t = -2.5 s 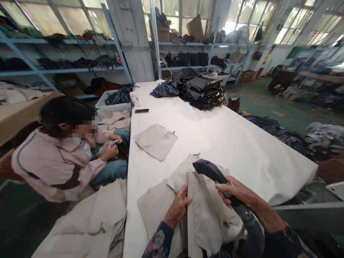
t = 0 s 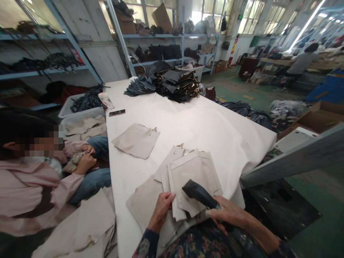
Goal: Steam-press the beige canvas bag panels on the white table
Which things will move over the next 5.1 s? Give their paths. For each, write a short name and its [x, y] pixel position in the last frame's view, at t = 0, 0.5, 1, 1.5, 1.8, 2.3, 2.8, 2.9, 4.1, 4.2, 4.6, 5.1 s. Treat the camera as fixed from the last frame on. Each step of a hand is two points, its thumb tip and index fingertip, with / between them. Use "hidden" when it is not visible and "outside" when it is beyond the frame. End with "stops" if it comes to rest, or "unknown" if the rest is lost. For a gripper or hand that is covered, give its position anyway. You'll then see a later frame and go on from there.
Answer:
black handheld steamer head with hose: [203, 196] [221, 180] [208, 171] [197, 162] [198, 149] [203, 162] [198, 156] [201, 153] [224, 193] [218, 192] [229, 175] [222, 183]
beige canvas bag panel with clasp: [192, 184] [174, 182] [177, 186] [173, 183] [171, 181] [176, 172] [177, 170] [179, 172] [181, 193] [182, 192] [166, 151] [171, 168]
left hand: [177, 193]/[177, 202] [153, 184]/[153, 190] [157, 196]/[156, 205] [154, 199]/[155, 203] [152, 198]/[151, 203] [184, 159]/[182, 158] [181, 162]/[184, 161] [180, 163]/[183, 161] [168, 158]/[168, 157] [169, 160]/[169, 158] [151, 132]/[152, 130] [176, 200]/[182, 191]
right hand: [206, 213]/[211, 217] [222, 192]/[229, 202] [210, 180]/[216, 188] [195, 168]/[202, 175] [195, 154]/[200, 160] [203, 169]/[209, 177] [199, 166]/[204, 173] [201, 163]/[206, 169] [228, 210]/[232, 216] [221, 207]/[225, 214] [227, 188]/[233, 197] [225, 201]/[234, 210]

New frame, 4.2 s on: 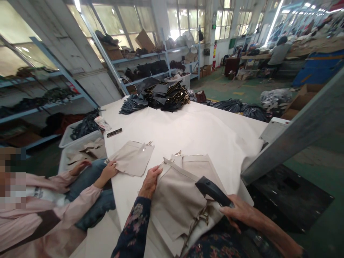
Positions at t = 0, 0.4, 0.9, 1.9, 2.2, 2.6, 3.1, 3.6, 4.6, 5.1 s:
black handheld steamer head with hose: [216, 193] [223, 174] [218, 183] [200, 180] [209, 168] [217, 172] [212, 171] [209, 165] [189, 158] [190, 151]
beige canvas bag panel with clasp: [177, 199] [161, 163] [174, 178] [174, 174] [175, 175] [163, 175] [149, 158] [147, 157] [143, 153] [143, 153]
beige canvas bag panel with clasp: [199, 168] [199, 168] [199, 168] [199, 168] [199, 168] [199, 168] [199, 168] [199, 168] [179, 148] [179, 155]
left hand: [165, 170]/[166, 168] [142, 147]/[143, 145] [180, 209]/[185, 199] [174, 198]/[178, 195] [174, 198]/[178, 195] [145, 183]/[148, 181] [143, 160]/[141, 157] unknown
right hand: [219, 207]/[226, 214] [223, 187]/[231, 195] [222, 201]/[233, 208] [201, 191]/[211, 197] [209, 179]/[219, 186] [216, 181]/[225, 189] [212, 179]/[220, 187] [210, 173]/[215, 179] [190, 164]/[194, 166] [189, 158]/[194, 161]

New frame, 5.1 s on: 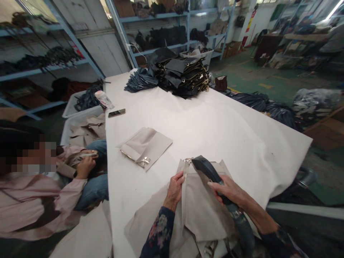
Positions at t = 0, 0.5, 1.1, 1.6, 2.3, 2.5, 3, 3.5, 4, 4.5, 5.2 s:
black handheld steamer head with hose: [210, 172] [207, 181] [245, 196] [246, 180] [246, 171] [239, 193] [229, 238] [225, 241] [251, 238] [256, 237] [211, 236]
beige canvas bag panel with clasp: [203, 203] [208, 210] [216, 203] [220, 202] [214, 201] [212, 204] [207, 207] [206, 207] [176, 206] [170, 194] [172, 195]
left hand: [188, 177]/[190, 171] [191, 180]/[192, 174] [193, 181]/[195, 176] [191, 183]/[195, 175] [190, 183]/[193, 175] [190, 183]/[194, 178] [156, 211]/[159, 207] [175, 225]/[175, 216] [154, 172]/[160, 171] [187, 214]/[192, 212] [182, 220]/[187, 211]
right hand: [208, 183]/[215, 189] [205, 192]/[210, 196] [244, 207]/[251, 220] [243, 188]/[250, 200] [241, 180]/[248, 190] [241, 208]/[251, 222] outside outside outside outside outside

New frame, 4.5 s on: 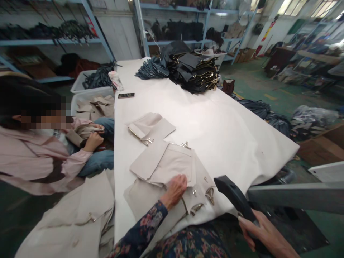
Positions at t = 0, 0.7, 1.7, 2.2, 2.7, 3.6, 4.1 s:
black handheld steamer head with hose: [235, 196] [201, 195] [201, 174] [191, 169] [202, 157] [204, 166] [203, 154]
beige canvas bag panel with clasp: [171, 165] [171, 168] [172, 167] [170, 175] [176, 176] [170, 168] [169, 167]
left hand: [183, 182]/[187, 182] [177, 189]/[182, 183] [158, 152]/[163, 150] [168, 163]/[172, 151] [171, 171]/[177, 158] [191, 181]/[193, 171] [191, 180]/[192, 170]
right hand: [236, 218]/[247, 234] [203, 210]/[207, 213] [203, 190]/[207, 195] [194, 186]/[199, 188] [202, 173]/[209, 179] [202, 174]/[207, 181] [200, 160]/[205, 167]

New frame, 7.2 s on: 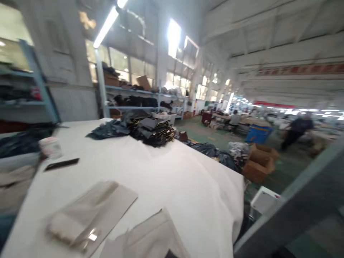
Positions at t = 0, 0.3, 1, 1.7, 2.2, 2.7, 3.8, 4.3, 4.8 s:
black handheld steamer head with hose: hidden hidden hidden outside outside [221, 257] outside [200, 256] [182, 225]
beige canvas bag panel with clasp: [150, 240] [151, 253] outside outside outside outside outside [148, 251] [158, 256]

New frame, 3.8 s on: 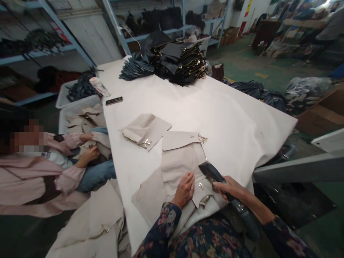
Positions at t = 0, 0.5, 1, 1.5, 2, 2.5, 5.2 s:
black handheld steamer head with hose: [214, 175] [225, 165] [210, 146] [195, 137] [203, 131] [204, 130] [223, 154]
beige canvas bag panel with clasp: [183, 161] [183, 156] [190, 162] [186, 162] [186, 161] [186, 161] [134, 134]
left hand: [192, 185]/[198, 178] [188, 164]/[189, 168] [187, 151]/[189, 146] stops
right hand: [212, 183]/[219, 190] [225, 176]/[233, 186] [209, 155]/[216, 161] [191, 141]/[197, 143] [198, 134]/[204, 139] [201, 135]/[207, 140] [226, 166]/[237, 177]

